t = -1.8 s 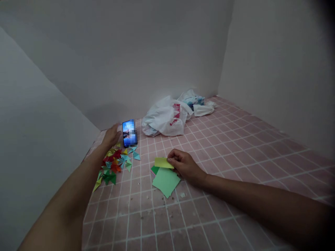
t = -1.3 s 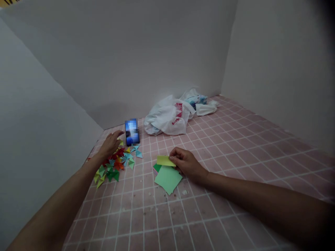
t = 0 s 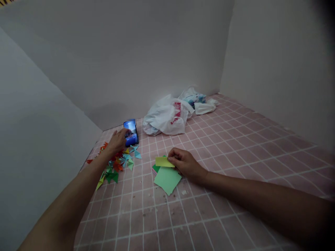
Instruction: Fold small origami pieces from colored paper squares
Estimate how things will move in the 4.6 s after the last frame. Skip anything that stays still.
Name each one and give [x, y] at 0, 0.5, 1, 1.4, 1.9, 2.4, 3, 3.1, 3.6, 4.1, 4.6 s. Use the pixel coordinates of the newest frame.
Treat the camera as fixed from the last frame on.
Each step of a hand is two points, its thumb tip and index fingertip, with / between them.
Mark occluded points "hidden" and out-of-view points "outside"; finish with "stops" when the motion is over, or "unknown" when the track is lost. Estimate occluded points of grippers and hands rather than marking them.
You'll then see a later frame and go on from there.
left hand: [123, 140]/[130, 132] [127, 137]/[133, 130] [125, 136]/[132, 129] [122, 139]/[129, 131] [121, 138]/[126, 130] [153, 159]/[151, 152] [152, 160]/[153, 158] [151, 160]/[153, 159] [142, 157]/[145, 152] [126, 147]/[130, 140] [130, 148]/[134, 139]

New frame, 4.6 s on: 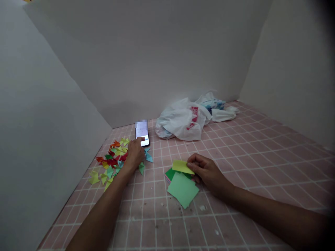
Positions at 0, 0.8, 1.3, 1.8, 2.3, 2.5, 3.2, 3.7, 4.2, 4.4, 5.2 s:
left hand: [140, 149]/[145, 140] [135, 146]/[140, 137] [143, 147]/[147, 140] [136, 144]/[140, 137] [134, 143]/[138, 137] [139, 141]/[143, 137] [130, 132]/[131, 128] [140, 125]/[139, 125] unknown

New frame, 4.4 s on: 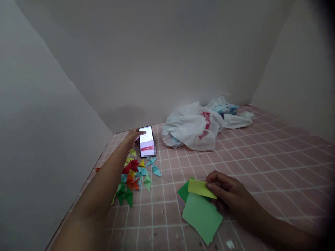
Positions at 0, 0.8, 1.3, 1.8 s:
left hand: [146, 131]/[145, 131] [149, 138]/[147, 134] [145, 154]/[153, 145] [153, 156]/[159, 149]

